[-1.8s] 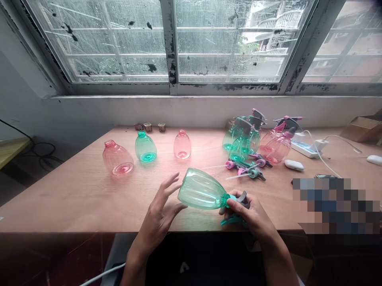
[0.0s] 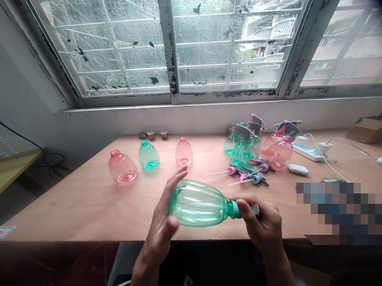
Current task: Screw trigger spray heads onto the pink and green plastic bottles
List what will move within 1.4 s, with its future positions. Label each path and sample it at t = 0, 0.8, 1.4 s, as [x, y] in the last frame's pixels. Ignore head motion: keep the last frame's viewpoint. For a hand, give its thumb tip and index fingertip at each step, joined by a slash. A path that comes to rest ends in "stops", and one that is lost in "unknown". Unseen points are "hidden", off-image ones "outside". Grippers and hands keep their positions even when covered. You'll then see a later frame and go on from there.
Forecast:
green plastic bottle: [198, 203] [196, 194] [215, 147]
grey and teal trigger spray head: [247, 210] [234, 163] [220, 127]
left hand: [173, 210]/[187, 176] [167, 192]/[170, 177] [190, 205]/[203, 191]
right hand: [234, 202]/[227, 208] [233, 169]/[232, 161] [217, 128]/[217, 125]

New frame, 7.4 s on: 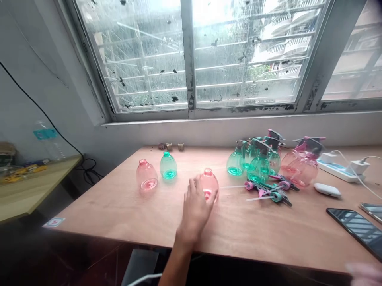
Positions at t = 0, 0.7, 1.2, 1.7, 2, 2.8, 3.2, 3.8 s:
pink plastic bottle: [208, 185] [209, 200] [205, 196] [213, 205] [216, 207] [219, 206] [223, 208] [225, 206]
grey and pink trigger spray head: [254, 187] [254, 186] [260, 176] [280, 186] [269, 188] [255, 210] [260, 224] [264, 219]
left hand: [213, 190]/[202, 175] [215, 208]/[200, 190] [208, 204]/[190, 190] [208, 211]/[194, 187] [214, 213]/[196, 188] [209, 207]/[200, 189] [210, 206]/[204, 189] [215, 207]/[205, 188]

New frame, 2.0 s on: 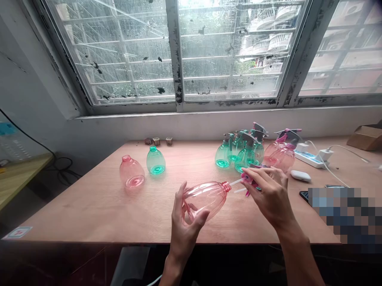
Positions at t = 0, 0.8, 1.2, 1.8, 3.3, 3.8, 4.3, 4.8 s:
pink plastic bottle: [205, 201] [207, 200] [211, 202] [213, 199] [214, 196] [213, 196] [213, 199] [210, 200]
grey and pink trigger spray head: [254, 179] [241, 200] [246, 213] [249, 208] [249, 207] [248, 206] [248, 207] [246, 210]
left hand: [203, 207]/[184, 183] [197, 201]/[189, 184] [199, 201]/[193, 184] [203, 201]/[194, 183] unknown
right hand: [244, 179]/[242, 170] [234, 199]/[234, 192] [239, 204]/[236, 203] [238, 204]/[238, 199] [238, 201]/[237, 197] [236, 201]/[237, 197] [238, 201]/[238, 199] [234, 208]/[234, 204]

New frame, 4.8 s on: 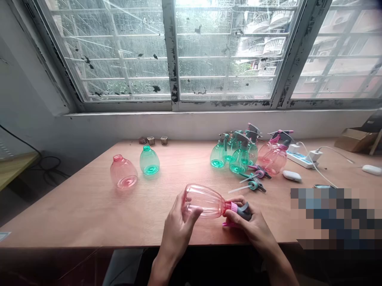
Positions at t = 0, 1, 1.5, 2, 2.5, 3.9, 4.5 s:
left hand: [198, 205]/[190, 189] [205, 215]/[188, 183] [204, 213]/[191, 185] [203, 211]/[189, 186] [202, 210]/[189, 188] [205, 217]/[188, 184] [204, 217]/[190, 185]

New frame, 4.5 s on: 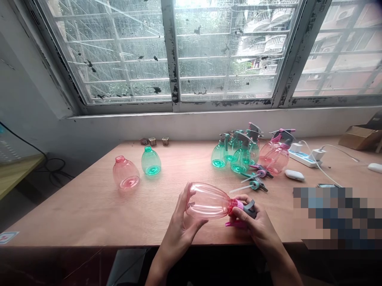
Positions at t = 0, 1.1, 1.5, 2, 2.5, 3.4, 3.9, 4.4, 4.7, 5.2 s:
left hand: [205, 216]/[191, 184] [207, 218]/[190, 184] [203, 213]/[190, 184] [205, 214]/[191, 184] [202, 210]/[191, 184] [203, 211]/[191, 185] [200, 210]/[190, 187] stops

